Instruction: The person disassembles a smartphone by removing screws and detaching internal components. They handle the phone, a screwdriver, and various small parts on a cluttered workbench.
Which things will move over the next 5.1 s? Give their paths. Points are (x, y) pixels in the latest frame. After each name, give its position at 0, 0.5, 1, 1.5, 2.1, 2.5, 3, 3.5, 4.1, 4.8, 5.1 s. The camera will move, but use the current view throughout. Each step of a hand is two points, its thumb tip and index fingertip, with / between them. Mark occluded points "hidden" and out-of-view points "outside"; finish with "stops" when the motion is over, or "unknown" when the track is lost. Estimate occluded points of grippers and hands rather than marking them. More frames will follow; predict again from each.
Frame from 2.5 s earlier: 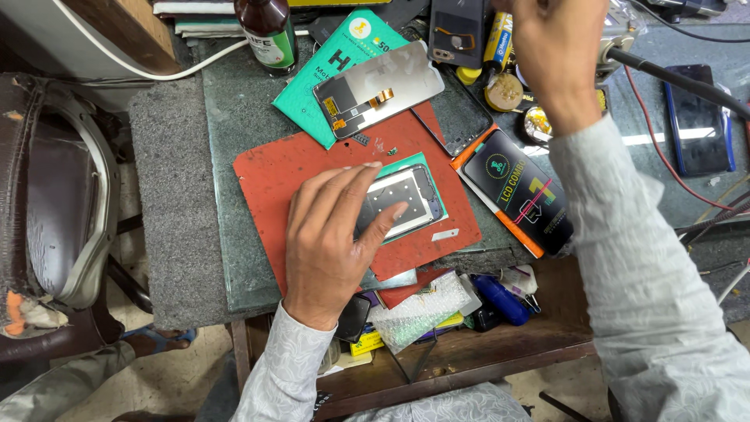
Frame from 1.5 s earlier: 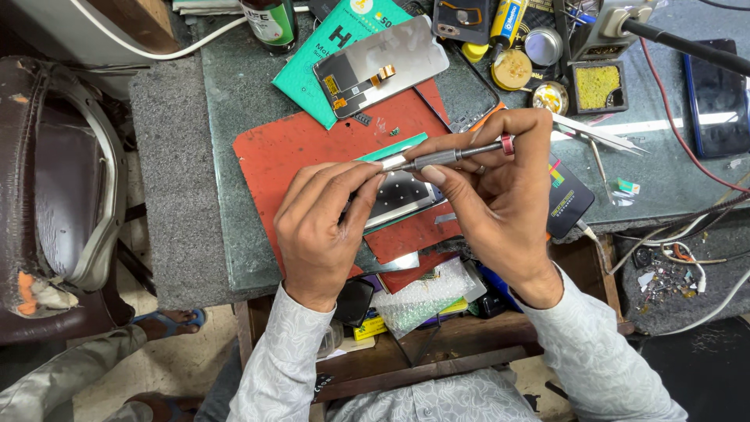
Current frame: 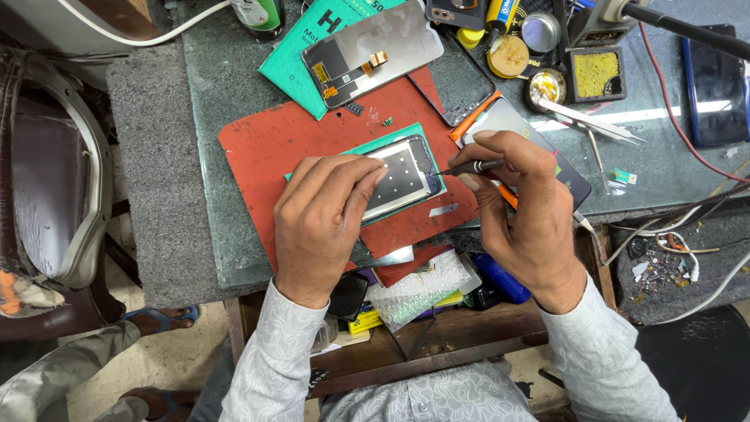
precision screwdriver with red cap: (471, 168) (448, 162) (449, 164) (447, 167) (482, 144) (457, 155) (459, 155) (457, 158) (491, 170) (464, 172) (454, 176)
right hand: (472, 172)/(492, 137) (453, 159)/(449, 126) (442, 158)/(442, 134) (449, 165)/(438, 130) (470, 145)/(521, 96) (447, 159)/(490, 121) (450, 159)/(493, 122) (446, 163)/(487, 131) (487, 171)/(527, 131) (471, 177)/(469, 146) (452, 169)/(453, 144)

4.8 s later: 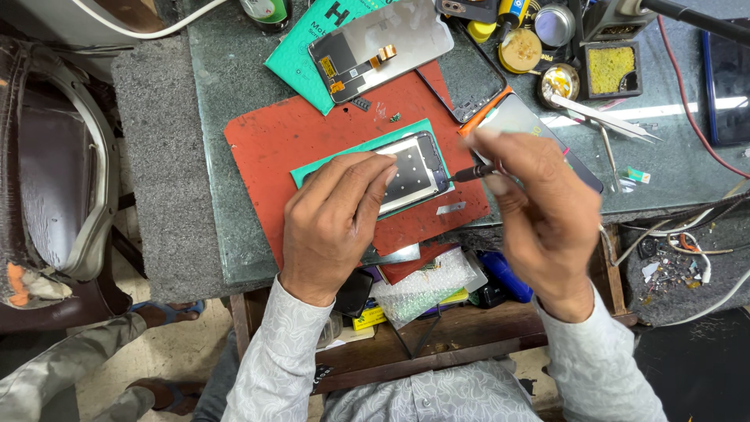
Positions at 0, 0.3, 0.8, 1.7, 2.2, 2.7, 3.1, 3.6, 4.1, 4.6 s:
opened smartphone chassis: (382, 178) (382, 178) (382, 178) (382, 178) (382, 178) (382, 178) (376, 176) (370, 167) stops
precision screwdriver with red cap: (478, 172) (468, 177) (486, 172) (517, 163) (492, 163) (494, 173) (506, 180) (469, 165) (451, 165) (450, 164)
left hand: (390, 174)/(384, 160) (394, 178)/(384, 173) (380, 170)/(370, 179) (403, 197)/(398, 188) (404, 195)/(399, 183) (403, 197)/(399, 185) (412, 200)/(394, 140) (404, 193)/(385, 135) stops
right hand: (485, 177)/(484, 145) (466, 169)/(468, 143) (464, 174)/(467, 144) (496, 170)/(552, 121) (482, 168)/(529, 138) (476, 173)/(523, 159) (492, 181)/(538, 141) (467, 169)/(492, 130) (455, 170)/(461, 130) (444, 170)/(444, 134)

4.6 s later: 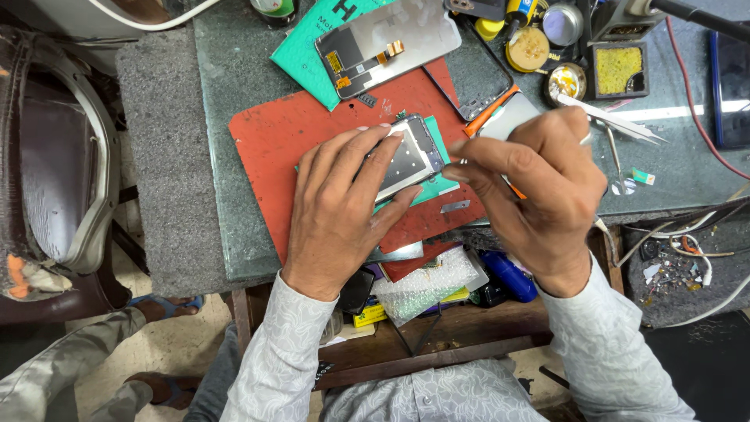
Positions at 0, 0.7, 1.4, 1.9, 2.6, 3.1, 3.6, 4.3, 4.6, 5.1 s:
opened smartphone chassis: (380, 166) (380, 164) (378, 168) (392, 179) (394, 179) (394, 185) stops
precision screwdriver with red cap: (461, 163) (463, 148) (466, 135) (464, 118) (460, 92) (442, 146) (453, 136) (432, 157) stops
left hand: (411, 192)/(394, 132) (412, 188)/(395, 131) (414, 195)/(398, 140) (437, 218)/(413, 153) (373, 157)/(345, 114) (368, 162)/(357, 146) (380, 168)/(373, 155) (384, 169)/(376, 153) (385, 168)/(377, 151) (328, 144)/(328, 146)
right hand: (454, 168)/(456, 133) (455, 159)/(446, 132) (458, 142)/(481, 89) unknown

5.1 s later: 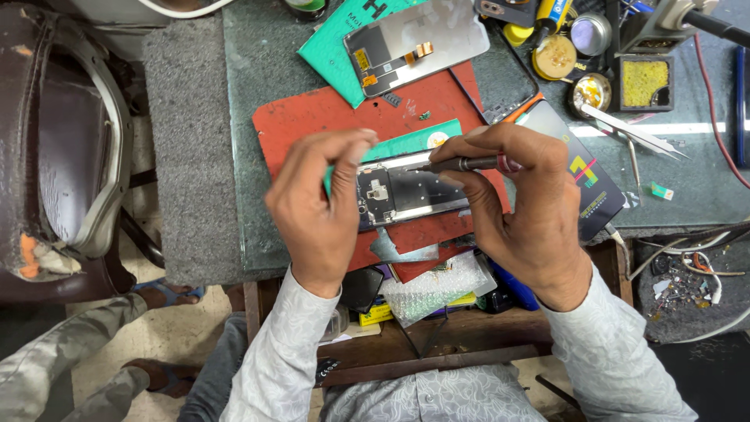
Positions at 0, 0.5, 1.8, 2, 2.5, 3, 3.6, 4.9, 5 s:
precision screwdriver with red cap: (464, 164) (407, 179) hidden hidden (418, 164) (471, 139) (468, 138) (357, 221) (357, 222)
left hand: (362, 144)/(360, 145) (302, 136)/(316, 153) (329, 131)/(330, 136) (328, 134)/(332, 142) (364, 156)/(358, 150) (384, 166)/(377, 158) (386, 169)/(379, 160) (262, 142)/(330, 116) (262, 143)/(331, 117)
right hand: (448, 168)/(479, 138) (405, 190)/(405, 160) (391, 182)/(364, 146) (392, 182)/(367, 149) (403, 176)/(425, 116) (459, 144)/(512, 104) (454, 141)/(505, 108) (353, 232)/(347, 197) (354, 233)/(347, 198)

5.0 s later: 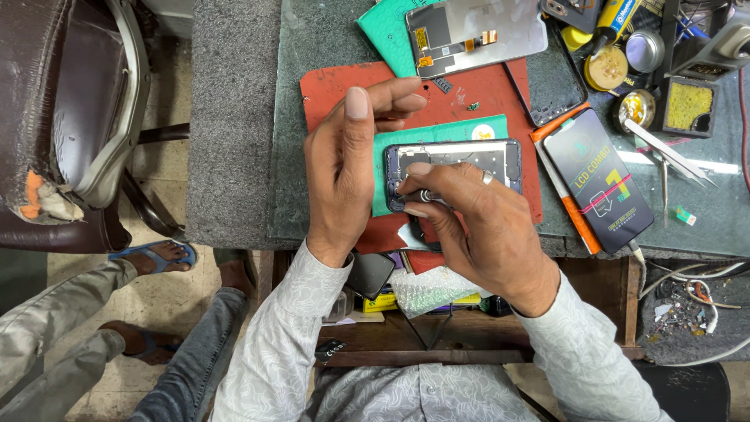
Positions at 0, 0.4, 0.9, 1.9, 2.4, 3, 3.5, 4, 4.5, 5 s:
opened smartphone chassis: (452, 175) (452, 175) (452, 175) (462, 175) (466, 167) (466, 167) (466, 167) (466, 167) (466, 167) (457, 165)
precision screwdriver with red cap: (422, 196) (420, 197) hidden hidden hidden outside (517, 155) (518, 159) (527, 139) (445, 121)
left hand: (352, 98)/(409, 86) (351, 105)/(409, 92) (337, 102)/(409, 89) (402, 227)/(417, 134) (424, 222)/(423, 126) (431, 197)/(411, 109) (431, 169)/(420, 142) (425, 167)/(424, 155) (437, 193)/(421, 129) (416, 215)/(396, 117)
right hand: (411, 208)/(424, 168) (407, 210)/(415, 170) (409, 215)/(392, 186) (399, 229)/(392, 193) unknown

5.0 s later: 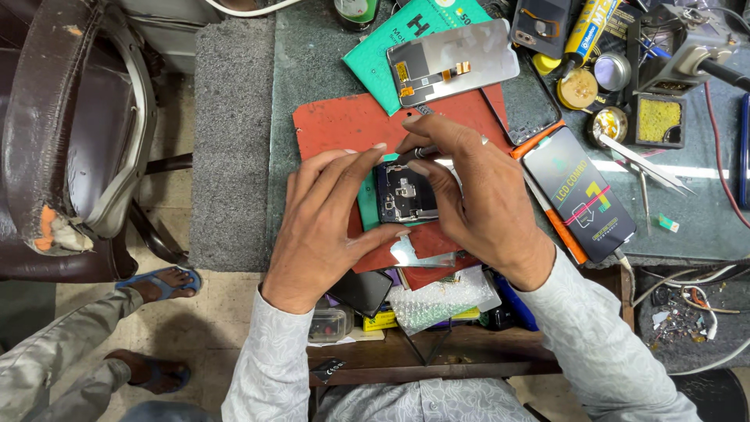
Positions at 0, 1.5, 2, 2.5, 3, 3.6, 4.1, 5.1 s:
precision screwdriver with red cap: (418, 152) hidden hidden hidden hidden (462, 188) (469, 188) (459, 147)
left hand: (401, 235)/(377, 149) (404, 229)/(374, 154) (408, 235)/(383, 144) (413, 231)/(382, 139) (413, 232)/(380, 145) (396, 193)/(387, 176) (395, 195)/(392, 186) (424, 226)/(387, 151)
right hand: (422, 166)/(418, 119) (384, 147)/(363, 113) outside unknown

